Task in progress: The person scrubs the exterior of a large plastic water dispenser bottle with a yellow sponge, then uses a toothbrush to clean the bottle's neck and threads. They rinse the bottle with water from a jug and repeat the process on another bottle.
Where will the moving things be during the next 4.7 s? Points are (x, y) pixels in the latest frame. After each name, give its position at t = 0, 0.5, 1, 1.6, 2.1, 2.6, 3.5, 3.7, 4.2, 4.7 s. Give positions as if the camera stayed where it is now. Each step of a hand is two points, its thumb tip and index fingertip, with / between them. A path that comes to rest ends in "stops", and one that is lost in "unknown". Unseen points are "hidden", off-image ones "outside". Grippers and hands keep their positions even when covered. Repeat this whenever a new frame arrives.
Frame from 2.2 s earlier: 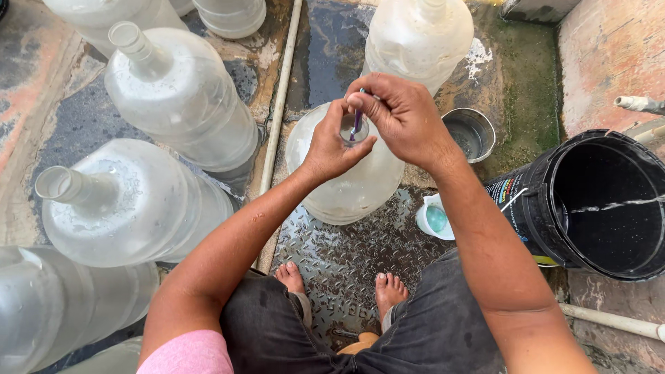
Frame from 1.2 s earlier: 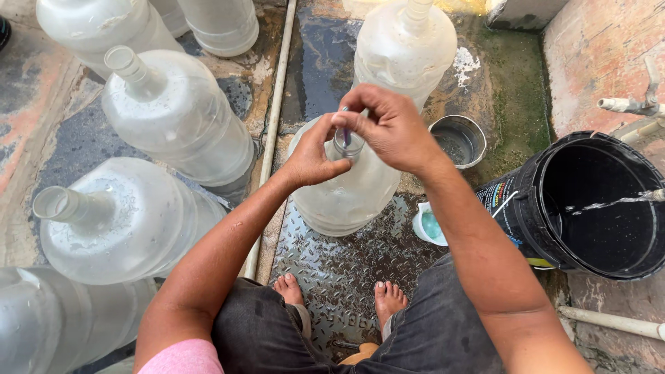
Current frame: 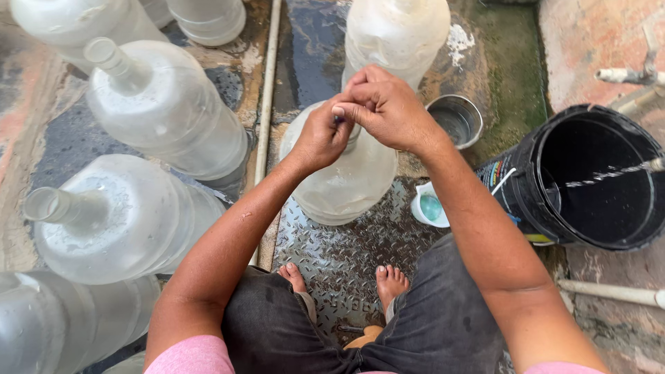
large clear water bottle with X mark: (337, 169) (353, 152) (340, 159) (335, 157) (334, 157) (337, 156) (344, 148) (346, 148) (343, 153) (342, 157)
purple and teal toothbrush: (339, 117) (344, 108) (334, 99) (333, 87) (355, 85) (344, 99) (334, 95) (336, 97) (326, 100) (331, 99)
small white plastic jug: (430, 206) (430, 206) (442, 196) (447, 128) (419, 83) (450, 82) (533, 201) (529, 212) (523, 178) (568, 170)
left hand: (356, 120)/(358, 102) (369, 100)/(366, 107) (351, 91)/(354, 100) (348, 77)/(349, 95) (365, 82)/(357, 102) (361, 86)/(350, 106) (360, 79)/(354, 103) (361, 79)/(354, 101) (347, 83)/(345, 106) (357, 82)/(351, 108)
right hand: (343, 114)/(343, 102) (473, 213)/(502, 213) (455, 209)/(475, 202) (489, 112)/(490, 87) (425, 49)/(436, 23) (530, 85)/(544, 60) (541, 199)/(555, 188) (516, 196)/(535, 183) (529, 183)/(530, 178) (590, 186)/(596, 167)

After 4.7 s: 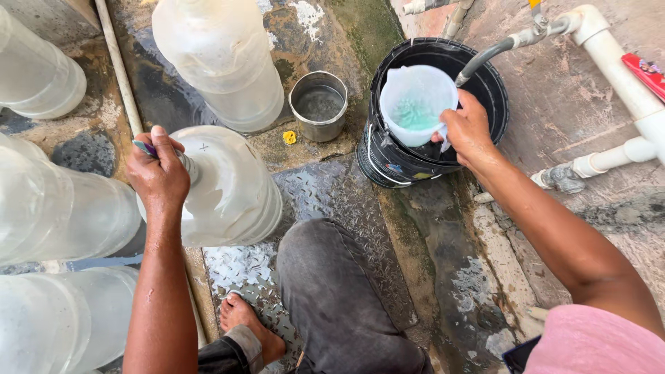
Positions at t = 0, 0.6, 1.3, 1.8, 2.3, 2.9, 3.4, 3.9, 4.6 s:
large clear water bottle with X mark: (216, 187) (214, 184) (190, 173) (190, 173) (190, 173) (208, 185) (223, 196) (198, 224) (203, 230)
purple and teal toothbrush: (146, 150) (131, 149) (301, 153) (294, 190) (282, 157) stops
small white plastic jug: (418, 104) (341, 160) (341, 176) stops
yellow sponge: (290, 137) (290, 137) (290, 137) hidden hidden (192, 126) (250, 136) (167, 215) (266, 168)
left hand: (156, 124)/(173, 149) (142, 129)/(159, 149) (316, 157)/(302, 149) (299, 189)/(288, 182) (286, 202)/(282, 192) (174, 159)/(176, 148) (210, 204)/(187, 179) (84, 271)/(59, 276) (80, 270)/(59, 268)
right hand: (443, 110)/(442, 88) (359, 172)/(355, 152) (346, 160)/(346, 151) (285, 142)/(280, 141) (333, 186)/(333, 184) (204, 149)/(193, 124) (249, 146)/(244, 129) (203, 226)/(193, 192) (261, 177)/(262, 174)

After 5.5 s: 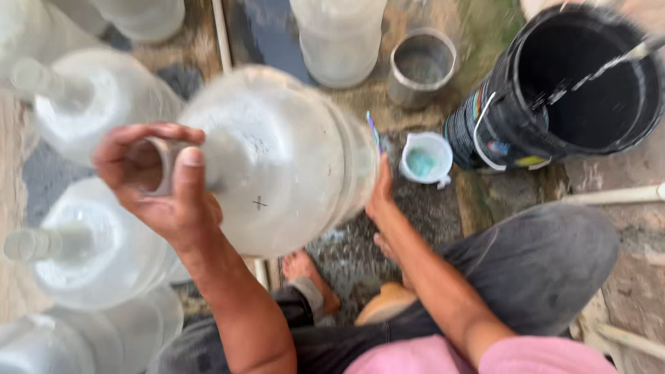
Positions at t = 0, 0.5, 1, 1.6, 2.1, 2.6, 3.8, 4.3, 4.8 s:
large clear water bottle with X mark: (275, 161) (362, 77) (343, 37) (356, 59) (297, 74) (320, 76) (224, 74) (235, 70) (248, 65)
large clear water bottle: (339, 37) (339, 37) (339, 37) (339, 37) (339, 37) (339, 37) (339, 37) (339, 37) (339, 56)
yellow sponge: (420, 73) outside (358, 178) hidden hidden hidden (418, 158) (414, 167) (408, 164)
left hand: (177, 154)/(131, 145) (275, 191)/(259, 163) (359, 156)/(342, 133) (342, 150)/(323, 133) (337, 151)/(318, 136) (332, 149)/(313, 137) (187, 74)/(176, 50) unknown
right hand: (399, 137)/(378, 130) outside/(523, 1) (364, 151)/(356, 152) (336, 140)/(326, 138) (333, 138)/(323, 136) (332, 141)/(323, 139) (418, 161)/(424, 154) (416, 172)/(422, 167) (409, 162)/(414, 156)

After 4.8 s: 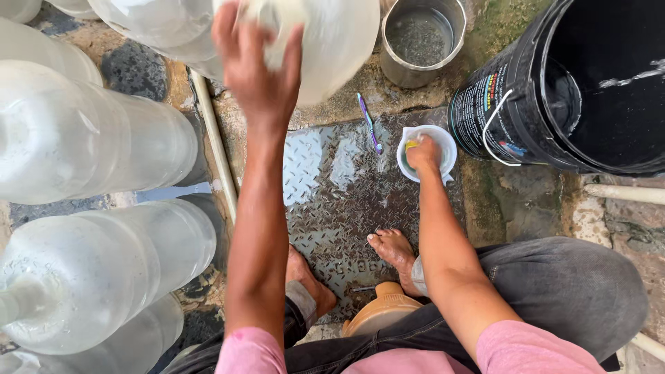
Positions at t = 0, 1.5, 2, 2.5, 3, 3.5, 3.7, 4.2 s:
large clear water bottle: (317, 44) (300, 117) (295, 114) (273, 136) (266, 148) (273, 149) (268, 145) (268, 137)
small white plastic jug: (427, 154) hidden (416, 113) (626, 94) (566, 103) (561, 82) (559, 74) (634, 104)
yellow sponge: (412, 144) hidden (460, 115) outside hidden hidden hidden outside
left hand: (297, 22)/(270, 36) (340, 102)/(317, 87) (310, 104)/(277, 91) (279, 128)/(242, 130) (276, 126)/(235, 130) (265, 128)/(227, 132) (263, 130)/(225, 134) (265, 125)/(226, 128)

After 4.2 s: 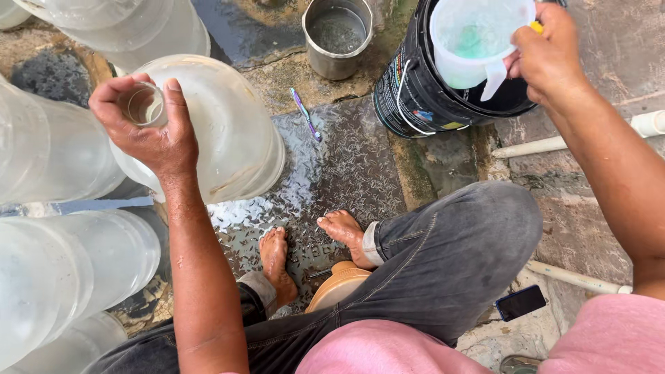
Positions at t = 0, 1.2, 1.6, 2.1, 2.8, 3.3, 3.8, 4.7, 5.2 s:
large clear water bottle: (201, 130) (173, 137) (179, 144) (160, 160) (189, 186) (196, 196) (224, 157) (216, 148) (206, 165)
small white plastic jug: (478, 39) (342, 139) stops
yellow sponge: (536, 27) hidden (208, 87) (219, 94) (266, 115) (277, 118) (288, 120) (252, 150) (273, 144)
left hand: (170, 79)/(131, 82) (163, 96)/(112, 92) (179, 97)/(129, 92) (145, 158)/(88, 144) (80, 231)/(23, 233) (92, 235)/(38, 228) (167, 142)/(125, 132) (238, 126)/(188, 102) (224, 154)/(163, 133)
right hand: (519, 31)/(511, 20) (344, 131)/(348, 129) (205, 103)/(208, 86) (235, 113)/(226, 80) (242, 126)/(246, 101) (231, 144)/(225, 116) (300, 121)/(298, 100) (242, 205)/(235, 162) (281, 133)/(277, 123)

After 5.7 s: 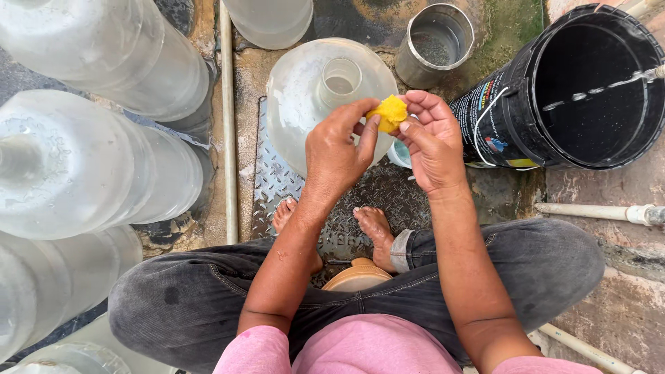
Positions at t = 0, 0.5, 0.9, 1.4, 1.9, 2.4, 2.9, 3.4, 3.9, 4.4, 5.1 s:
large clear water bottle: (330, 108) (330, 108) (330, 108) (330, 108) (330, 108) (330, 108) (330, 108) (330, 108) (345, 111) (327, 113) (292, 145)
yellow sponge: (389, 113) (404, 123) (398, 116) (391, 129) (386, 129) (398, 126) (375, 133) (320, 125) (362, 131) (361, 89) (367, 112)
left hand: (379, 121)/(375, 100) (386, 131)/(382, 111) (376, 119)/(367, 109) (367, 125)/(368, 122) (361, 118)/(377, 113) (378, 136)/(372, 106) (349, 123)/(348, 114) (315, 106)/(305, 84) (321, 102)/(308, 78) (323, 123)/(308, 87) (188, 177)/(157, 147)
right hand: (405, 126)/(412, 101) (417, 121)/(434, 104) (415, 121)/(422, 112) (408, 125)/(407, 114) (420, 121)/(407, 115) (427, 116)/(422, 102) (400, 112)/(401, 105) (323, 179)/(337, 141) (346, 169)/(363, 131) (378, 97)/(372, 73) (353, 111)/(346, 87)

